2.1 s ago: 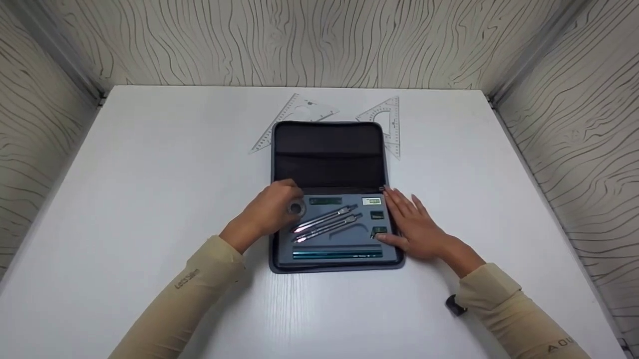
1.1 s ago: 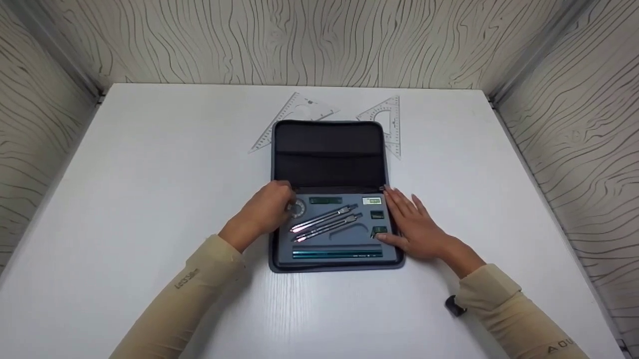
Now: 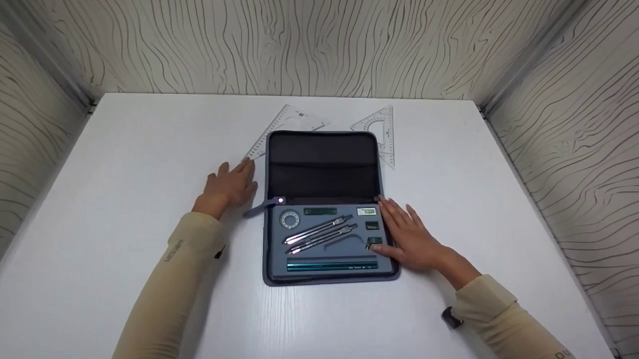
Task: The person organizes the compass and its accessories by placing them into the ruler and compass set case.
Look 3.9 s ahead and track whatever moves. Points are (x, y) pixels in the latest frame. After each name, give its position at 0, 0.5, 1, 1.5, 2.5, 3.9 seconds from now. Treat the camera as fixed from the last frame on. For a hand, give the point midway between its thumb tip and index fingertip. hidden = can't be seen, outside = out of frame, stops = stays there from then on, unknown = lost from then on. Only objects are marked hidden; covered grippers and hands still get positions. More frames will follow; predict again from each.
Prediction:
long clear 30-60 set square: (286, 125) (252, 150) (253, 146) (252, 147) (233, 155) hidden
left hand: (260, 180) (229, 202) (257, 161) (257, 172) (236, 174) unknown

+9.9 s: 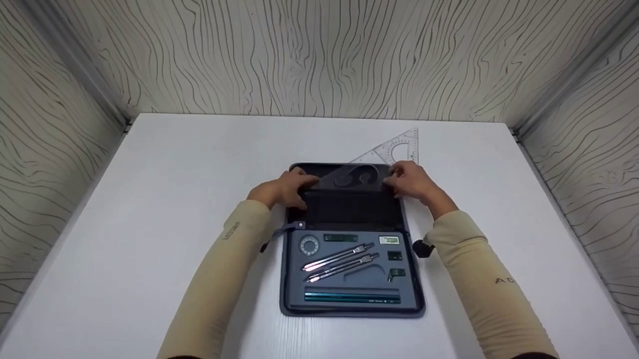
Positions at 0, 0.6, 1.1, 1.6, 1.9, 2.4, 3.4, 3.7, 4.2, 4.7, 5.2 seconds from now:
long clear 30-60 set square: (356, 177) (355, 183) (355, 182) (355, 192) (356, 192) (361, 194) stops
clear 45-degree set square with protractor: (403, 150) (403, 150) (403, 150) (403, 150) (403, 150) (403, 150) (403, 150) (403, 150) (411, 156) (421, 171) (430, 197)
left hand: (320, 202) (327, 204) (328, 204) (327, 208) (326, 211) (327, 213) (330, 213) (331, 212) (334, 207) (334, 207) (374, 210)
right hand: (394, 184) (390, 170) (391, 171) (390, 175) (395, 177) (396, 179) (398, 182) (402, 177) (410, 182) (424, 201) (436, 201)

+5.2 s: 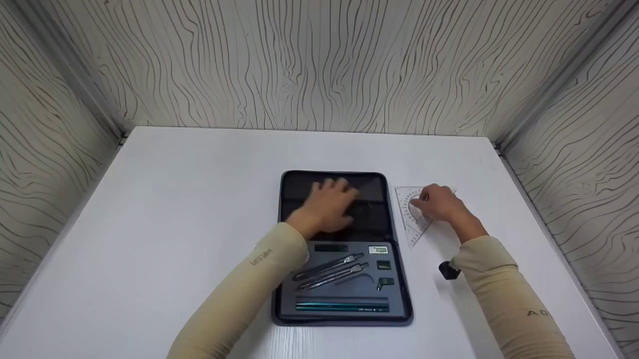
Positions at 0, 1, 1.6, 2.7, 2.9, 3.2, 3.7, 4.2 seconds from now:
clear 45-degree set square with protractor: (417, 207) (437, 225) (445, 231) (447, 216) (453, 208) (445, 195) (391, 174) (361, 179)
left hand: (364, 220) (423, 276) (449, 291) (450, 287) (441, 277) (406, 251) (382, 221) (369, 216)
right hand: (424, 212) (448, 208) (448, 210) (456, 200) (460, 191) (455, 179) (419, 163) (392, 172)

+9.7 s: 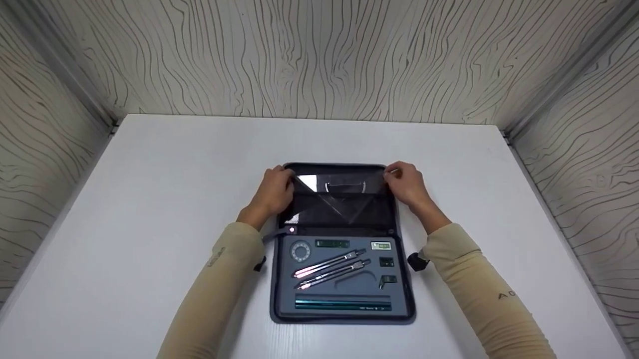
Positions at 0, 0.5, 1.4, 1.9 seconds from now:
left hand: (303, 187) (307, 186) (307, 185) (288, 189)

